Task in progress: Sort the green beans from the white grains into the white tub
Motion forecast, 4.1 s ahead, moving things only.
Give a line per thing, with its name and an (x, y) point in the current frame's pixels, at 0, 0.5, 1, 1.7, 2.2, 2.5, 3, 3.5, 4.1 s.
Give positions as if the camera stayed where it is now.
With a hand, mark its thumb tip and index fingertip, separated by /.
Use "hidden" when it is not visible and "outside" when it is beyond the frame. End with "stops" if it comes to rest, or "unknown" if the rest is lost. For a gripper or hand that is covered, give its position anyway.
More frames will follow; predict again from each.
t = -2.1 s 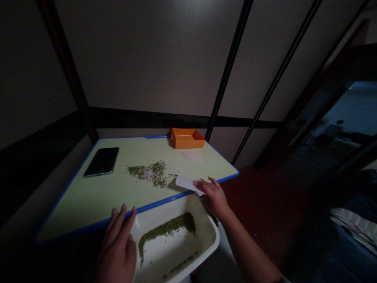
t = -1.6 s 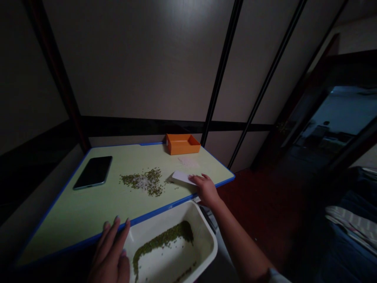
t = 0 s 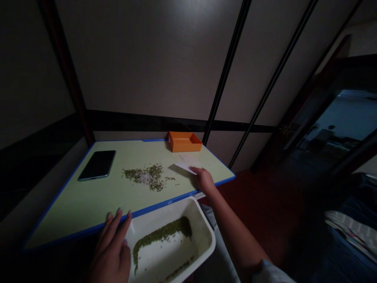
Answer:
white paper card: (186, 169) (187, 171) (181, 173) (189, 169) (193, 172) (194, 174) (191, 175) (188, 179) (184, 184)
right hand: (198, 177)/(187, 169) (196, 174)/(195, 175) (190, 176)/(189, 178) (199, 172)/(200, 174) (200, 167)/(201, 162) (201, 170)/(201, 164) (198, 171)/(199, 166) (194, 174)/(196, 169) (191, 178)/(192, 172)

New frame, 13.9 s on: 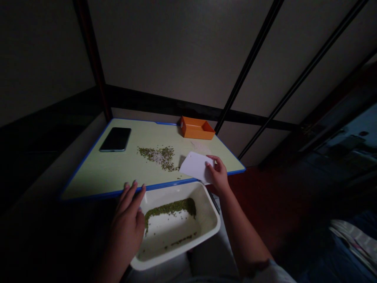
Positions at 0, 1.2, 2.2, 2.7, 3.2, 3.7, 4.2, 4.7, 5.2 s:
white paper card: (197, 167) (196, 163) (193, 163) (191, 163) (191, 163) (190, 163) (188, 163) (185, 166) (187, 168)
right hand: (207, 162)/(208, 158) (204, 160)/(206, 155) (201, 161)/(203, 155) (200, 160)/(202, 155) (199, 160)/(200, 155) (199, 160)/(200, 155) (197, 160)/(198, 155) (193, 161)/(193, 154) (195, 161)/(195, 155)

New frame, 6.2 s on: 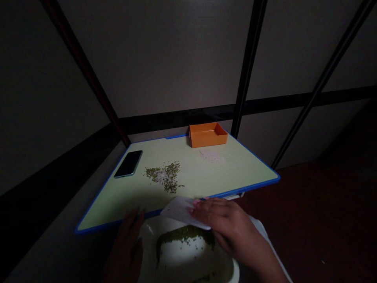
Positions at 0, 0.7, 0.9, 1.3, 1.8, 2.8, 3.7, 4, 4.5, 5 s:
white paper card: (183, 211) (191, 199) (192, 198) (197, 192) (204, 185) (198, 183) (207, 175) (208, 176) (189, 171) (183, 179)
right hand: (208, 221)/(184, 212) (206, 213)/(187, 201) (209, 211)/(190, 201) (214, 207)/(196, 193) (219, 196)/(203, 186) (213, 196)/(197, 184) (220, 186)/(207, 177) (223, 188)/(208, 175) (205, 183)/(191, 171) (197, 182)/(184, 179)

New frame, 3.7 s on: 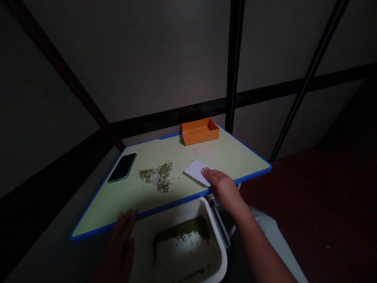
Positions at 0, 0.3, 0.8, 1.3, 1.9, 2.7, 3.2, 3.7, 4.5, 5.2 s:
white paper card: (199, 172) (200, 173) (180, 170) (173, 178) (171, 151) (173, 165) (182, 161) (191, 156) (178, 168) (178, 166)
right hand: (212, 182)/(199, 174) (215, 183)/(199, 173) (196, 180)/(182, 170) (187, 180)/(174, 178) (175, 148)/(172, 142) (178, 161)/(175, 154) (187, 155)/(184, 148) (195, 151)/(193, 144) (181, 168)/(181, 156) (182, 164)/(183, 153)

